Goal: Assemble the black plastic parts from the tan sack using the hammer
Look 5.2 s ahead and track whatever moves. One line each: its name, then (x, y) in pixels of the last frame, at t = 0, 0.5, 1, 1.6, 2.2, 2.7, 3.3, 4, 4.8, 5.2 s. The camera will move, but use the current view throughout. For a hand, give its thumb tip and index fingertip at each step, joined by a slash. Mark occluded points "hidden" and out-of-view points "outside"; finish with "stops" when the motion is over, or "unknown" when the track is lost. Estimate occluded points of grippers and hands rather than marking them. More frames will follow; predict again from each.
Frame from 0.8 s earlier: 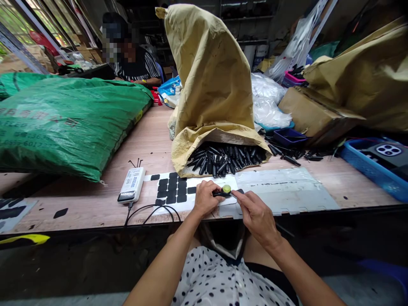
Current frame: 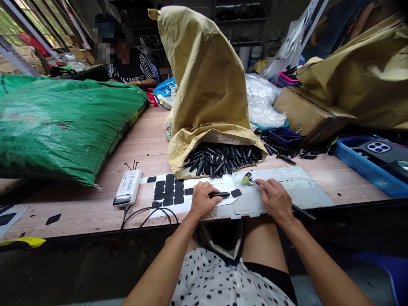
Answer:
small hammer with yellow tip and black handle: (277, 196) (276, 193) (277, 193) (276, 192) (276, 193) (276, 195) (250, 210) (282, 196) stops
black plastic pen-shaped part: hidden hidden hidden hidden (216, 169) (220, 193) (216, 194) (220, 192) (221, 194) (225, 236)
left hand: (221, 197)/(220, 194) (220, 195)/(220, 193) (219, 192)/(219, 193) (230, 244)/(229, 239) (219, 170)/(215, 169) (220, 196)/(218, 191) (221, 195)/(220, 191) (218, 195)/(218, 191) (220, 198)/(219, 194) (230, 243)/(230, 236)
right hand: (261, 186)/(256, 180) (258, 184)/(255, 179) (258, 184)/(255, 180) (258, 184)/(256, 180) (258, 184)/(255, 179) (256, 183)/(253, 179) (236, 200)/(226, 190) (263, 181)/(258, 174) stops

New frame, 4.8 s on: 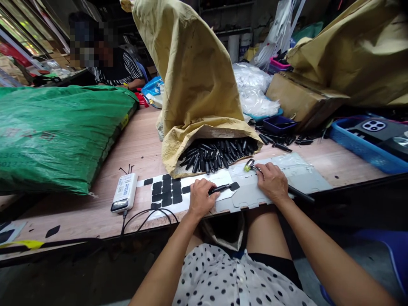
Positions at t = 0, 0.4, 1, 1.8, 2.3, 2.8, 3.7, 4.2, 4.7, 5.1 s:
small hammer with yellow tip and black handle: (279, 183) (280, 183) (280, 182) (281, 183) (249, 198) (256, 200) (277, 181) stops
black plastic pen-shaped part: (219, 189) (227, 230) hidden hidden hidden hidden hidden hidden hidden hidden
black plastic pen-shaped part: hidden hidden (194, 167) (220, 185) (219, 186) (219, 187) (220, 188) (239, 230) hidden hidden
left hand: (219, 193)/(218, 190) (232, 236)/(232, 230) (197, 166)/(193, 167) (220, 188)/(219, 183) (221, 189)/(220, 184) (220, 189)/(220, 184) (220, 191)/(219, 187) (235, 233)/(237, 228) (226, 197)/(225, 198) (203, 164)/(199, 163)
right hand: (259, 172)/(256, 167) (259, 172)/(257, 166) (259, 172)/(257, 167) (259, 171)/(256, 167) (232, 189)/(224, 181) (240, 188)/(232, 181) (257, 171)/(254, 166) stops

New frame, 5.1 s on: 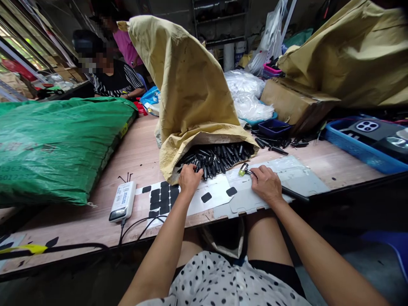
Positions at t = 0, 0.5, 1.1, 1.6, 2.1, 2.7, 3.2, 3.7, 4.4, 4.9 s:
small hammer with yellow tip and black handle: (275, 184) (275, 185) (276, 185) (246, 201) (248, 204) (270, 184) stops
black plastic pen-shaped part: (196, 169) (198, 174) (215, 191) (216, 192) (215, 192) (217, 193) (217, 193) (228, 239) hidden hidden
black plastic pen-shaped part: hidden hidden hidden hidden hidden hidden hidden hidden (205, 173) (215, 190)
left hand: (201, 170)/(197, 169) (200, 176)/(199, 173) (215, 196)/(214, 191) (217, 195)/(215, 191) (216, 195)/(215, 191) (215, 198)/(214, 191) (215, 196)/(214, 192) (228, 248)/(226, 239) (206, 179)/(203, 179) (213, 194)/(213, 190)
right hand: (253, 175)/(251, 171) (253, 175)/(251, 171) (254, 175)/(252, 171) (229, 190)/(221, 182) (231, 193)/(223, 186) (250, 175)/(246, 170) stops

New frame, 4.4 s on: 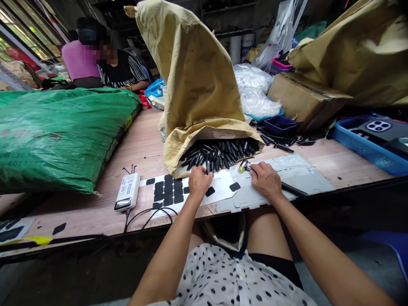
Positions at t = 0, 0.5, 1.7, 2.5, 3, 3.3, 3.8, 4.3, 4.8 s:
small hammer with yellow tip and black handle: (274, 181) (274, 181) (257, 192) (274, 181) (274, 181) (274, 181) (274, 181) (274, 181) (270, 183)
black plastic pen-shaped part: (208, 167) (218, 185) (218, 185) (218, 186) (226, 201) (231, 234) hidden hidden hidden
black plastic pen-shaped part: hidden hidden hidden hidden hidden hidden (192, 162) (205, 172) (216, 185)
left hand: (209, 173)/(206, 174) (216, 189)/(216, 184) (216, 189)/(217, 183) (216, 191)/(216, 184) (226, 207)/(225, 202) (233, 242)/(232, 233) (195, 166)/(195, 164) (205, 174)/(205, 171) (218, 187)/(217, 183)
right hand: (252, 171)/(250, 167) (253, 171)/(250, 167) (239, 182)/(231, 176) (252, 173)/(249, 169) (252, 173)/(250, 170) (252, 172)/(250, 169) (252, 172)/(250, 170) (252, 173)/(250, 170) (250, 173)/(245, 168)

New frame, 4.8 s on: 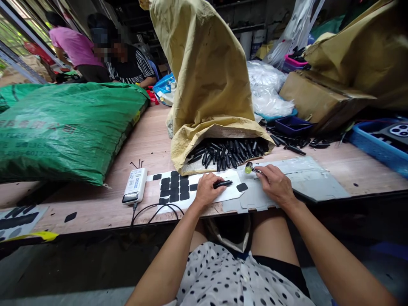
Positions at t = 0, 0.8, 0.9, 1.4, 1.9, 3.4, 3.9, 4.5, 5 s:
small hammer with yellow tip and black handle: (280, 185) (262, 195) (266, 195) (282, 181) (281, 179) (281, 178) (281, 179) (263, 188) (263, 190)
black plastic pen-shaped part: hidden hidden hidden hidden hidden (208, 159) (222, 183) stops
left hand: (225, 186)/(224, 181) (225, 186)/(225, 181) (225, 186)/(225, 181) (222, 189)/(224, 183) (225, 189)/(223, 184) (210, 161)/(208, 162) (222, 185)/(221, 181) (226, 186)/(224, 182) (225, 186)/(225, 181)
right hand: (259, 174)/(253, 168) (242, 184)/(234, 178) (245, 183)/(237, 177) (260, 173)/(256, 170) (258, 172)/(254, 168) (257, 171)/(255, 169) (257, 172)/(255, 169) (244, 178)/(235, 173) (240, 182)/(233, 177)

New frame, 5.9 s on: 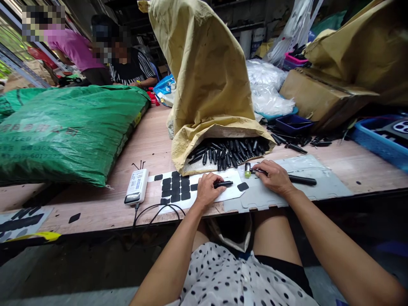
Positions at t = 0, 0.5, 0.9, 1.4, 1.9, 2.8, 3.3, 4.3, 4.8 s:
small hammer with yellow tip and black handle: (281, 176) (281, 176) (281, 176) (281, 176) (281, 176) (261, 187) (260, 188) (282, 176) (282, 176)
black plastic pen-shaped part: hidden hidden hidden (203, 159) (225, 180) (224, 184) (225, 184) (226, 183) (237, 198)
left hand: (224, 187)/(223, 182) (228, 197)/(229, 192) (243, 246)/(244, 233) (206, 160)/(205, 161) (221, 182)/(221, 178) (221, 186)/(224, 181) (220, 184)/(224, 182) (223, 188)/(223, 181) (233, 202)/(235, 199)
right hand: (257, 172)/(253, 170) (257, 172)/(254, 169) (257, 172)/(254, 169) (257, 172)/(254, 170) (257, 172)/(254, 169) (239, 180)/(231, 175) (237, 183)/(228, 177) (259, 174)/(254, 171) (258, 173)/(255, 171)

